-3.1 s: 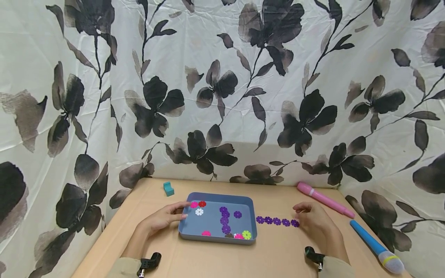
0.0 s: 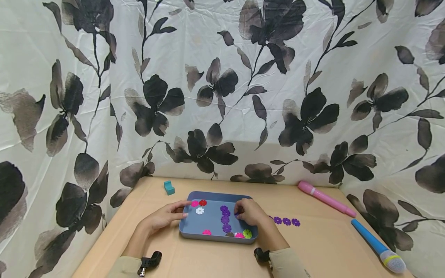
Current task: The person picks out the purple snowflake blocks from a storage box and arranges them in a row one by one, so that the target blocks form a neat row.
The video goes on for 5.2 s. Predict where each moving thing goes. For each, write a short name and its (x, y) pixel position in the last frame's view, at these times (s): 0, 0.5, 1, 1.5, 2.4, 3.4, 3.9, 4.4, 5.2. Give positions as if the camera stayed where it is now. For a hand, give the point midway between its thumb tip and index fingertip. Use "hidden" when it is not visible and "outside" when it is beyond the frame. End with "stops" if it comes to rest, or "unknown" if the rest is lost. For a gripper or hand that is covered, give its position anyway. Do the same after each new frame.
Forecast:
purple snowflake block: (237, 214) (238, 214) (239, 211) (251, 205) (282, 201) (302, 217) (304, 220) stops
right hand: (235, 217) (235, 218) (237, 213) (250, 207) (282, 202) (303, 219) (304, 223) (305, 223) (304, 218)

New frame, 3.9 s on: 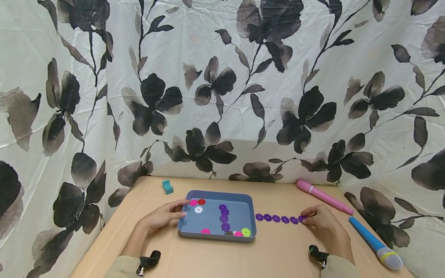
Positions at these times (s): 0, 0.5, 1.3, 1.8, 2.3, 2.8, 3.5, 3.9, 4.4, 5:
right hand: (303, 221) (303, 221) (302, 216) (285, 197) (258, 196) (238, 201) (222, 219) (222, 226) (222, 228) (225, 226)

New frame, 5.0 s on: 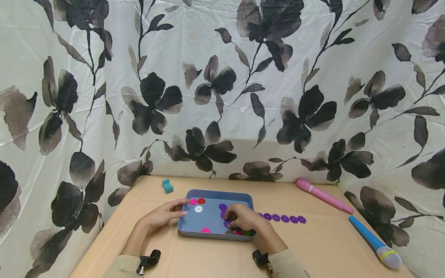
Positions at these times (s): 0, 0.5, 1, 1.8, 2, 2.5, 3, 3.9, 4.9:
purple snowflake block: (227, 224) (228, 221) (236, 211) (258, 197) (268, 195) (294, 197) (304, 206) (311, 218) (310, 219)
right hand: (225, 226) (226, 223) (233, 211) (256, 199) (266, 197) (292, 199) (303, 209) (311, 221) (310, 221)

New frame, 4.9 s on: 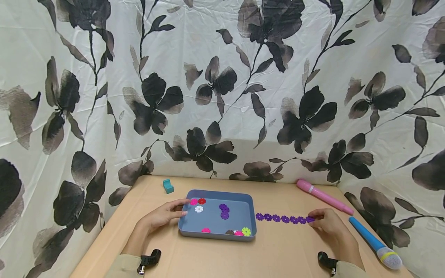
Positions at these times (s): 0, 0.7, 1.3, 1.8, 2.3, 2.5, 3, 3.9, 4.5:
purple snowflake block: (225, 215) (225, 215) (225, 215) (225, 215) (225, 215) (225, 215) (224, 215) (226, 216) (232, 209)
right hand: (310, 221) (300, 201) (262, 195) (239, 194) (222, 203) (221, 208) (222, 215) (223, 219) (230, 211)

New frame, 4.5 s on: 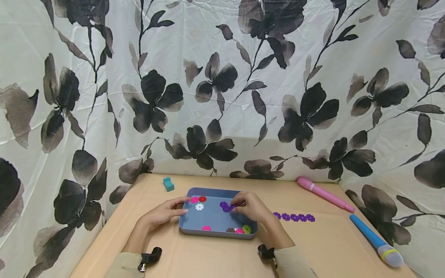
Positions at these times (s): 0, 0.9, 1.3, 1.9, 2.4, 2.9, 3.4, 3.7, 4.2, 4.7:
purple snowflake block: (233, 207) (273, 196) (292, 195) (309, 201) (319, 212) (319, 217) stops
right hand: (231, 209) (272, 197) (292, 196) (310, 203) (318, 214) (321, 219) (318, 212) (304, 196) (279, 192) (259, 192)

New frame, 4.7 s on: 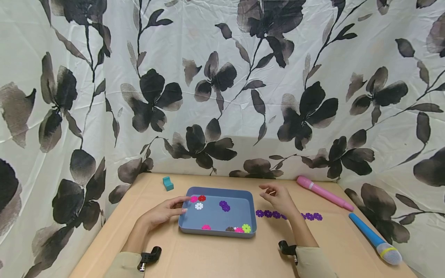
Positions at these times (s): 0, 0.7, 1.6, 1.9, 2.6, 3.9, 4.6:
purple snowflake block: (226, 208) (226, 208) (226, 208) (226, 207) (227, 207) (238, 198) (276, 186)
right hand: (259, 192) (237, 193) (222, 203) (223, 207) (224, 212) (236, 200) (274, 187)

